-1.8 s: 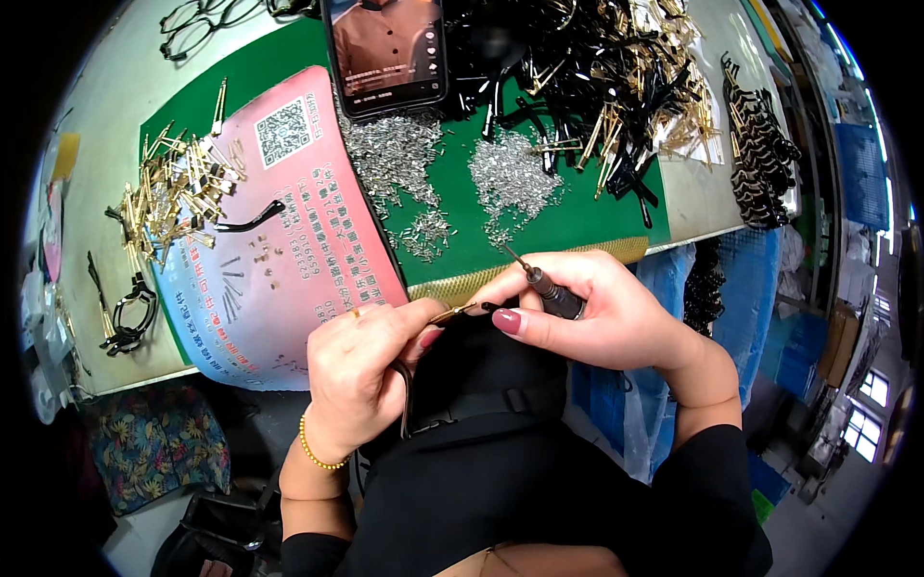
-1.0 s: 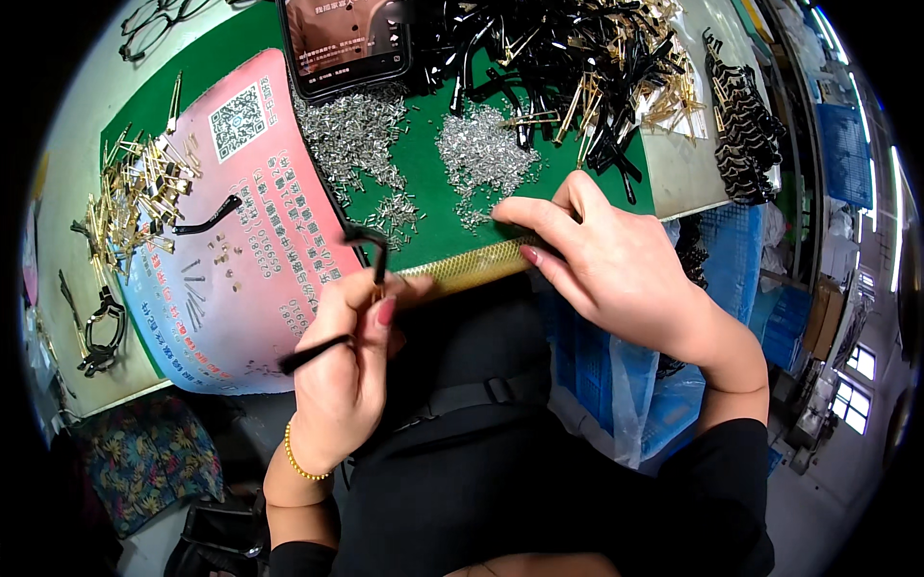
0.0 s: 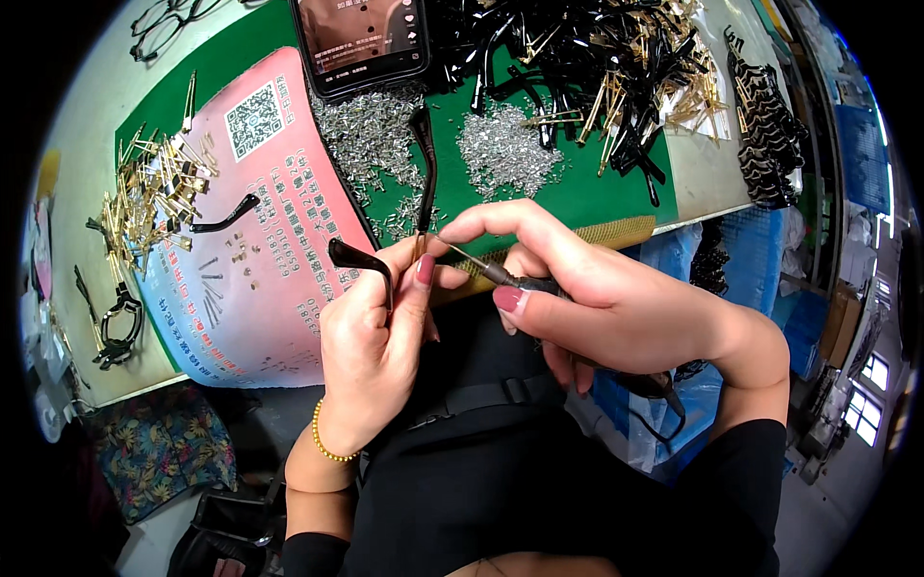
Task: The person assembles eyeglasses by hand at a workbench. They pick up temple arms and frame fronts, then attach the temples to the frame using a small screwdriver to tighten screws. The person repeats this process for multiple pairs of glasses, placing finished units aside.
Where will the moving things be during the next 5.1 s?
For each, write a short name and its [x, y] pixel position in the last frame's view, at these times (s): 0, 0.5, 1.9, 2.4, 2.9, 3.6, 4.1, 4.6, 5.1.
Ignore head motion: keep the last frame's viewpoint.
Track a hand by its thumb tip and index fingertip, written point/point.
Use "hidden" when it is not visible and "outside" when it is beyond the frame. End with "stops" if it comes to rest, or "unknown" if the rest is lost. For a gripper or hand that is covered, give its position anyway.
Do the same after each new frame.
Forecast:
small electric screwdriver: [556, 306] [579, 319] [505, 263] [522, 260] [537, 245] [464, 260] [455, 252] [502, 240] [502, 241]
black eyeglass frame front: hidden hidden [350, 296] [350, 296] [363, 342] [376, 357] [378, 354] [383, 354] [312, 256]
black and gold temple arm: [427, 195] [445, 221] [315, 190] [174, 257] [254, 201] [310, 242] [292, 181] [301, 183] [206, 107]
black and gold temple arm: [368, 263] hidden [293, 308] [202, 299] [296, 206] [352, 230] [325, 215] [336, 217] [205, 176]
left hand: [422, 270]/[434, 249] [419, 280]/[431, 231] [313, 256]/[322, 222] [238, 257]/[236, 220] [299, 240]/[308, 214] [330, 271]/[332, 238] [335, 243]/[327, 237] [339, 247]/[337, 238] [205, 176]/[206, 121]
right hand: [509, 304]/[462, 244] [508, 306]/[486, 232] [527, 272]/[488, 237] [539, 268]/[474, 230] [533, 268]/[452, 226] [474, 286]/[385, 268] [451, 276]/[368, 250] [434, 268]/[367, 236] [527, 249]/[470, 215]

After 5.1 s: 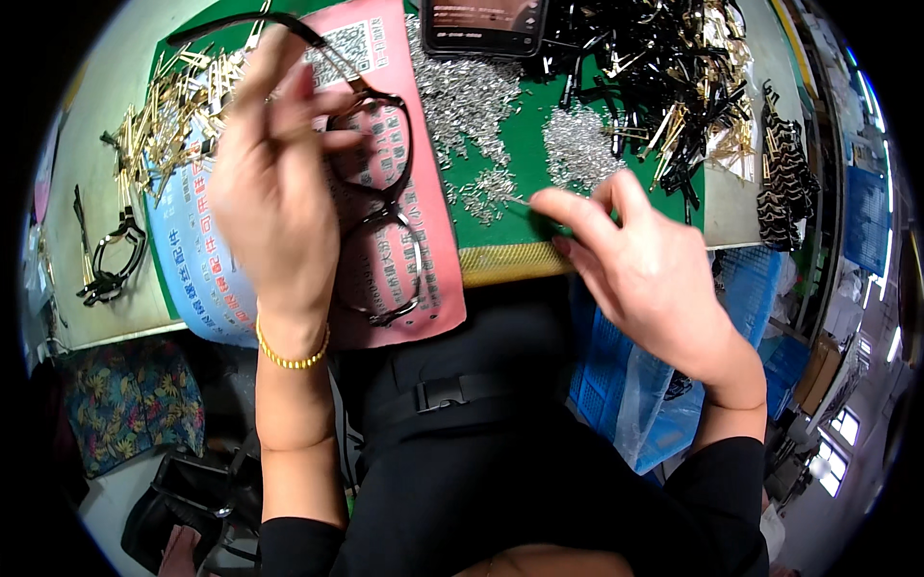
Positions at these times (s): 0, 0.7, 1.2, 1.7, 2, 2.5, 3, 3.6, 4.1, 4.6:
small electric screwdriver: [566, 231] [599, 236] [597, 234] [573, 253] hidden hidden hidden hidden hidden hidden
black eyeglass frame front: [381, 205] [377, 205] [377, 205] [355, 167] [359, 153] [355, 173] [366, 178] [381, 167] stops
black and gold temple arm: [289, 25] [260, 42] [260, 42] [189, 50] [218, 69] [239, 93] [262, 119] [277, 58] [246, 58] [226, 82]
black and gold temple arm: [282, 89] [219, 264] [387, 446] [346, 387] [310, 339] [319, 330] [345, 325] [359, 358] [354, 382] [353, 342]
left hand: [288, 86]/[297, 33] [266, 243]/[263, 224] [418, 363]/[382, 372] [409, 315]/[381, 311] [376, 303]/[363, 295] [392, 294]/[400, 282] [398, 285]/[397, 284] [410, 295]/[393, 293] [409, 296]/[394, 297] [406, 291]/[399, 287]
right hand: [584, 243]/[543, 200] [588, 251]/[524, 205] [579, 247]/[534, 209] [546, 282]/[478, 236] [487, 304]/[417, 253] [475, 297]/[408, 246] [498, 300]/[425, 250] [515, 288]/[436, 254] [522, 295]/[441, 256] [519, 297]/[452, 261]

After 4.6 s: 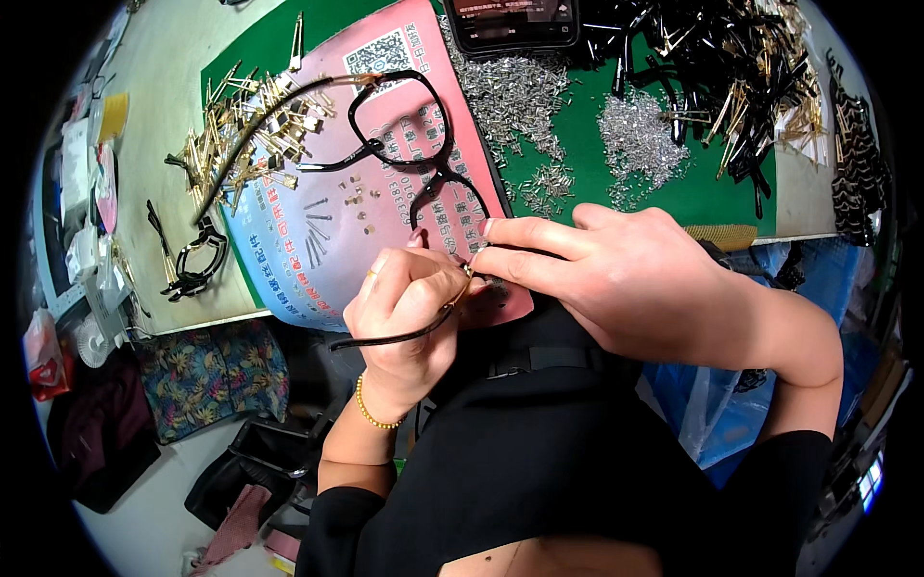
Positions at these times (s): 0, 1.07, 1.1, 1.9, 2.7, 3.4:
small electric screwdriver: hidden [693, 246] [692, 246] hidden [790, 334] [753, 342]
black eyeglass frame front: [433, 167] [441, 162] [441, 163] [342, 305] [200, 298] [205, 271]
black and gold temple arm: [274, 110] [277, 70] [277, 77] [167, 238] hidden hidden
black and gold temple arm: [422, 330] [446, 370] [447, 370] [323, 464] hidden hidden
left hand: [473, 282]/[463, 282] [473, 290]/[462, 288] [471, 290]/[461, 287] [425, 400]/[399, 397] [213, 242]/[188, 247] unknown
right hand: [580, 290]/[512, 257] [561, 274]/[495, 248] [557, 274]/[495, 247] unknown

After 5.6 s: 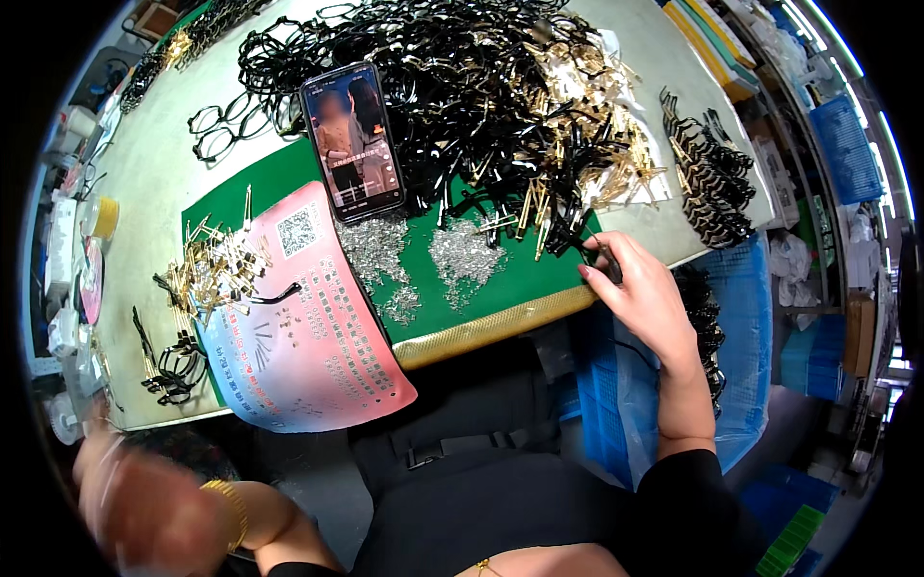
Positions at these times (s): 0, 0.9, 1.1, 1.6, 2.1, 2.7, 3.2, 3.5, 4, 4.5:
small electric screwdriver: [611, 268] [566, 196] [596, 260] [584, 284] [541, 325] [500, 338] [523, 318] [523, 319] [511, 318] [491, 345]
black and gold temple arm: hidden hidden hidden [573, 278] [538, 321] [486, 344] [423, 285] [449, 270] [416, 279] [429, 281]
left hand: [140, 498]/[127, 430] [289, 312]/[283, 300] [298, 301]/[288, 302] [235, 257]/[227, 272] [346, 354]/[359, 331] [440, 382]/[441, 369] [421, 345]/[425, 321] [441, 330]/[444, 306] [418, 338]/[424, 321] [426, 341]/[426, 318]
right hand: [587, 268]/[592, 247] [537, 201]/[540, 190] [561, 264]/[568, 261] [548, 289]/[552, 284] [498, 336]/[508, 323] [456, 356]/[461, 349] [525, 325]/[501, 300] [525, 321]/[493, 299] [517, 324]/[482, 297] [459, 338]/[438, 313]

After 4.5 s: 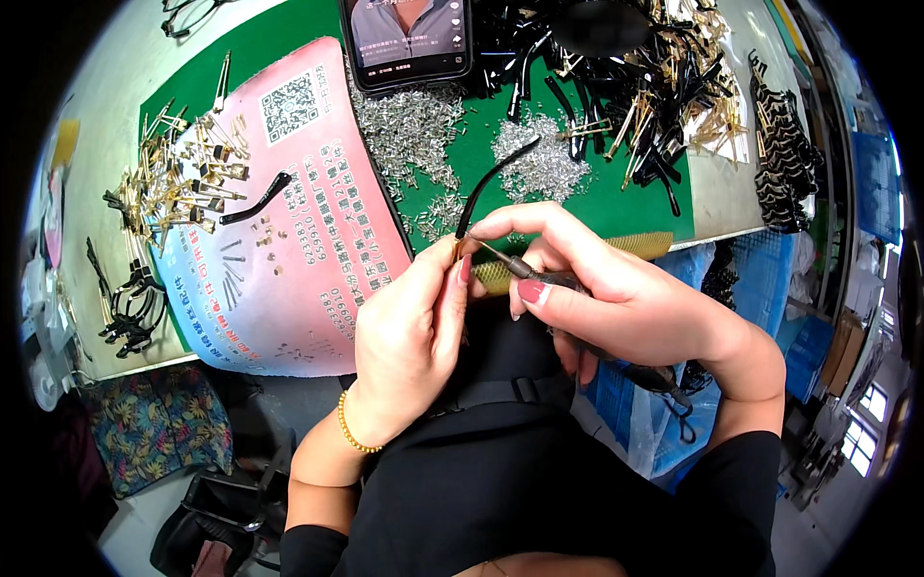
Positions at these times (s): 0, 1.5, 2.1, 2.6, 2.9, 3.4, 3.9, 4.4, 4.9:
small electric screwdriver: [570, 300] [525, 253] [556, 315] [573, 317] [586, 254] [584, 258] [580, 256] [577, 252] [565, 253]
black and gold temple arm: [476, 190] [165, 258] [289, 345] [463, 418] [367, 348] [405, 271] [347, 321] [414, 280] [350, 311]
black and gold temple arm: [260, 205] [448, 263] [486, 323] [520, 332] [433, 214] [468, 185] [408, 200] [468, 190] [408, 203]
left hand: [463, 274]/[466, 241] [168, 230]/[161, 218] [424, 299]/[410, 277] [445, 349]/[466, 326] [449, 292]/[456, 267] [475, 258]/[484, 236] [428, 275]/[436, 249] [475, 267]/[485, 237] [418, 275]/[431, 250]
right hand: [531, 287]/[490, 239] [467, 288]/[455, 260] [501, 348]/[477, 327] [560, 311]/[561, 285] [587, 267]/[574, 229] [592, 259]/[550, 221] [585, 254]/[543, 221] [579, 250]/[539, 216] [571, 250]/[528, 212]

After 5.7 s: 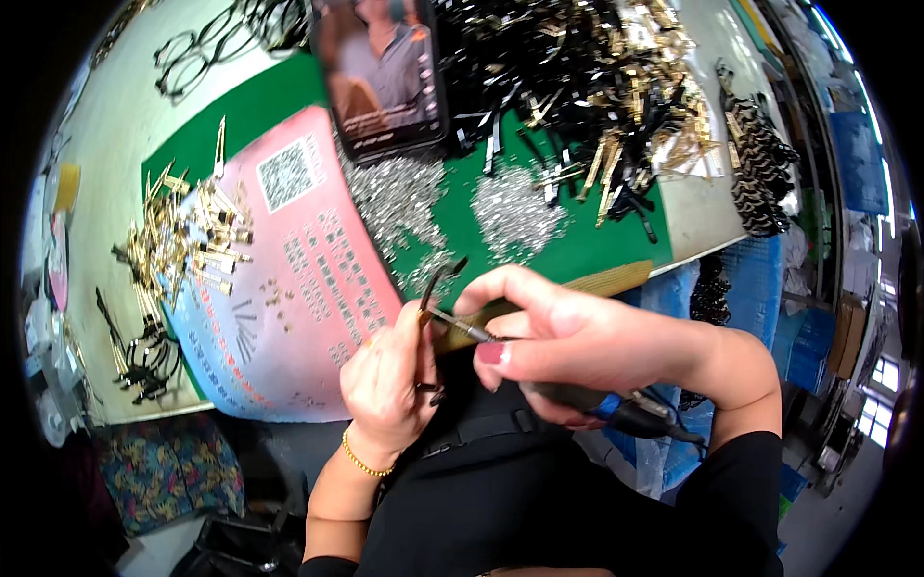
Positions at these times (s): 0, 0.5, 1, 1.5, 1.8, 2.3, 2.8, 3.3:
small electric screwdriver: [570, 387] outside [575, 237] [528, 302] [542, 293] [542, 292] [473, 312] [467, 310]
black and gold temple arm: [430, 389] [264, 358] [243, 431] [332, 369] [205, 385] [242, 318] [303, 318] [372, 338]
black and gold temple arm: [432, 286] [241, 265] [178, 373] [350, 221] [171, 313] [223, 267] [278, 256] [321, 304]
black eyeglass frame front: hidden hidden [542, 251] [365, 329] [365, 329] [376, 364] [387, 390] [386, 393]
left hand: [420, 323]/[420, 292] [275, 307]/[283, 280] [248, 348]/[222, 309] [343, 288]/[352, 257] [243, 316]/[243, 278] [298, 281]/[302, 261] [340, 295]/[349, 280] [339, 298]/[355, 290]
right hand: [491, 359]/[471, 311] [540, 12]/[560, 4] [525, 252]/[512, 245] [533, 316]/[493, 285] [535, 312]/[478, 280] [536, 313]/[459, 281] [488, 332]/[406, 315] [477, 328]/[402, 312]

